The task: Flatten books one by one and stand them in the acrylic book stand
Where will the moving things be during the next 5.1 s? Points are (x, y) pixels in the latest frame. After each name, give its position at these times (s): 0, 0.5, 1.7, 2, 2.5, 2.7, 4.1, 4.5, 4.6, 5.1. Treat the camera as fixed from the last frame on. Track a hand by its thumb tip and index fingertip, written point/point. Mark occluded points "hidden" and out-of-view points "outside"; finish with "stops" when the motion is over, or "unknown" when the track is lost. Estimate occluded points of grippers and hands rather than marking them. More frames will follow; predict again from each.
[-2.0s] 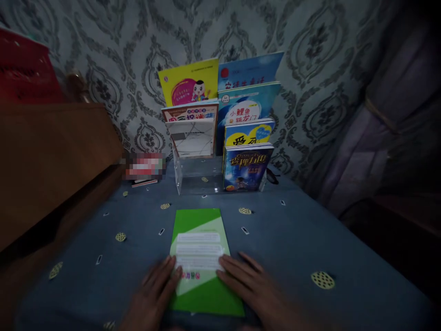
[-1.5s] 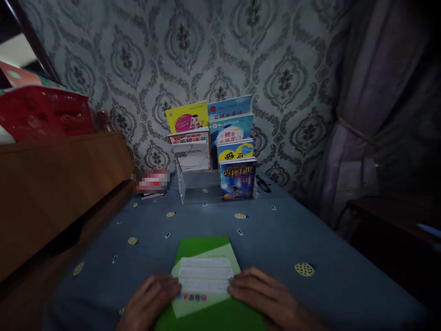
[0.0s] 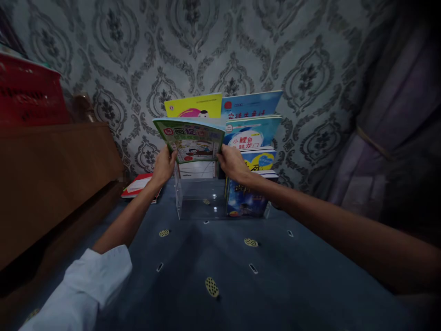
green picture book: (194, 143) (197, 153) stops
left hand: (175, 151)/(176, 150) (179, 160)/(178, 157) (179, 155)/(178, 156) (180, 155)/(178, 155) (178, 155)/(177, 157) (178, 155)/(177, 157) (147, 200)/(149, 188) (143, 196)/(149, 191) (144, 195)/(148, 193) (145, 197)/(145, 196)
right hand: (219, 155)/(214, 154) (218, 149)/(216, 128) (212, 168)/(209, 150) (211, 168)/(207, 152) (211, 176)/(204, 162) (211, 178)/(204, 166) (203, 273)/(173, 276) (195, 273)/(177, 279) (195, 274)/(178, 281) (194, 274)/(178, 283)

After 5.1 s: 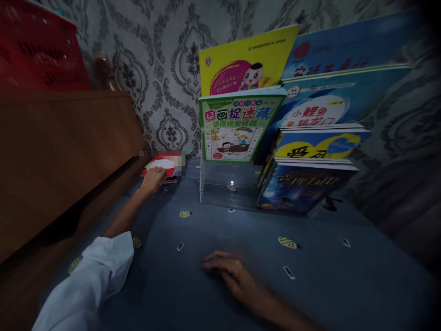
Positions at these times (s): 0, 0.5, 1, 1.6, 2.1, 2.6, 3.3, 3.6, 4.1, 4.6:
red picture book: (163, 165) (163, 165) (159, 183) (184, 239) (204, 238) (223, 245) (225, 239) (222, 240) (227, 245) (226, 252)
left hand: (166, 176)/(165, 175) (162, 174)/(163, 175) (168, 195)/(169, 195) (173, 212)/(172, 206) (172, 228)/(168, 223) (187, 240)/(185, 241) (217, 223)/(221, 215) stops
right hand: (218, 265)/(200, 271) (219, 266)/(200, 271) (219, 270)/(200, 274) (219, 262)/(201, 263) (231, 246)/(225, 238) (243, 243)/(239, 236) (235, 243)/(229, 227) (224, 230)/(220, 213) (247, 232)/(248, 217) (252, 244)/(253, 228)

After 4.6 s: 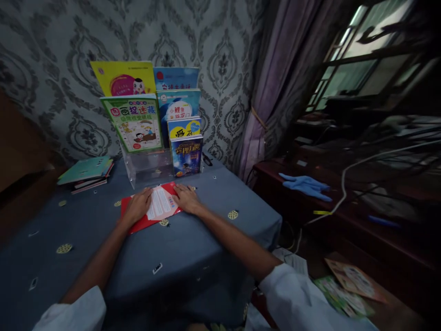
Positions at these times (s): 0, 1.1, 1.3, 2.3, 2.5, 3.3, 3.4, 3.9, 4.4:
left hand: (149, 196)/(154, 190) (150, 196)/(154, 191) (150, 197)/(154, 191) (137, 201)/(139, 194) (138, 200)/(140, 194) (163, 197)/(166, 188) (164, 196)/(168, 188) (159, 198)/(161, 190) (148, 201)/(149, 194)

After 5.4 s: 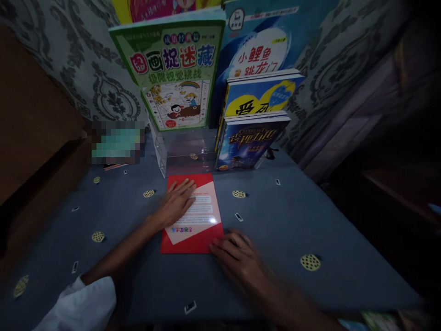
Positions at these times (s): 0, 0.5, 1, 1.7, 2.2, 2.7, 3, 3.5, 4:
red picture book: (192, 210) (196, 216) stops
left hand: (195, 199)/(200, 186) (187, 203)/(190, 191) (173, 196)/(176, 185) (174, 195)/(176, 184) (176, 194)/(178, 184) (206, 188)/(211, 179) (209, 186)/(215, 179) (211, 189)/(217, 182) (216, 201)/(222, 193)
right hand: (219, 252)/(207, 250) (223, 257)/(214, 256) (176, 203)/(168, 190) (191, 195)/(185, 185) (210, 193)/(204, 183) (210, 192)/(204, 183) (213, 194)/(206, 184) (215, 201)/(208, 191) (219, 214)/(210, 202)

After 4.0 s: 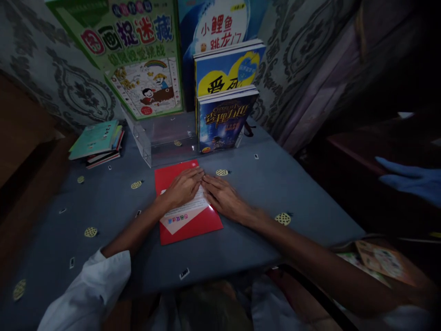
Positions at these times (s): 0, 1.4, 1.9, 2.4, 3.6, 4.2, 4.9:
red picture book: (185, 199) (183, 199) (181, 199) (179, 201) (185, 198) (186, 197) (187, 210)
left hand: (201, 182)/(207, 174) (214, 244)/(225, 224) (196, 262)/(201, 237) (166, 266)/(172, 246) (168, 226)/(172, 213) (166, 181)/(164, 169) (167, 173)/(159, 172)
right hand: (204, 193)/(196, 183) (231, 251)/(215, 232) (230, 252)/(214, 234) (180, 258)/(161, 244) (165, 179)/(157, 173) (193, 183)/(189, 170) (201, 218)/(207, 179)

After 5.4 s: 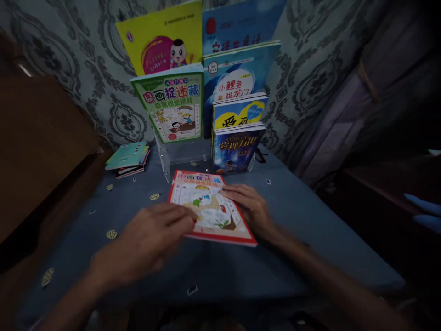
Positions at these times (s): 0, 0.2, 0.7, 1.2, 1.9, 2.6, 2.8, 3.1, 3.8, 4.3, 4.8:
red picture book: (205, 204) (208, 219) (207, 220) (209, 222) (208, 223) (208, 225) (207, 225) (206, 223) stops
left hand: (186, 232)/(196, 234) (197, 263)/(204, 259) (182, 204)/(186, 198) (181, 199)/(186, 193) (182, 200)/(186, 193) (211, 195)/(220, 187) (212, 195)/(223, 187) (216, 200)/(227, 193) (225, 235)/(238, 226) (227, 268)/(247, 255) (200, 220)/(212, 210)
right hand: (228, 201)/(217, 195) (228, 214)/(217, 212) (228, 215)/(216, 212) (193, 202)/(182, 192) (210, 197)/(206, 188) (218, 202)/(212, 190) (220, 208)/(214, 196) (222, 216)/(215, 202) (236, 254)/(225, 233) (252, 297)/(240, 266) (238, 273)/(224, 248)

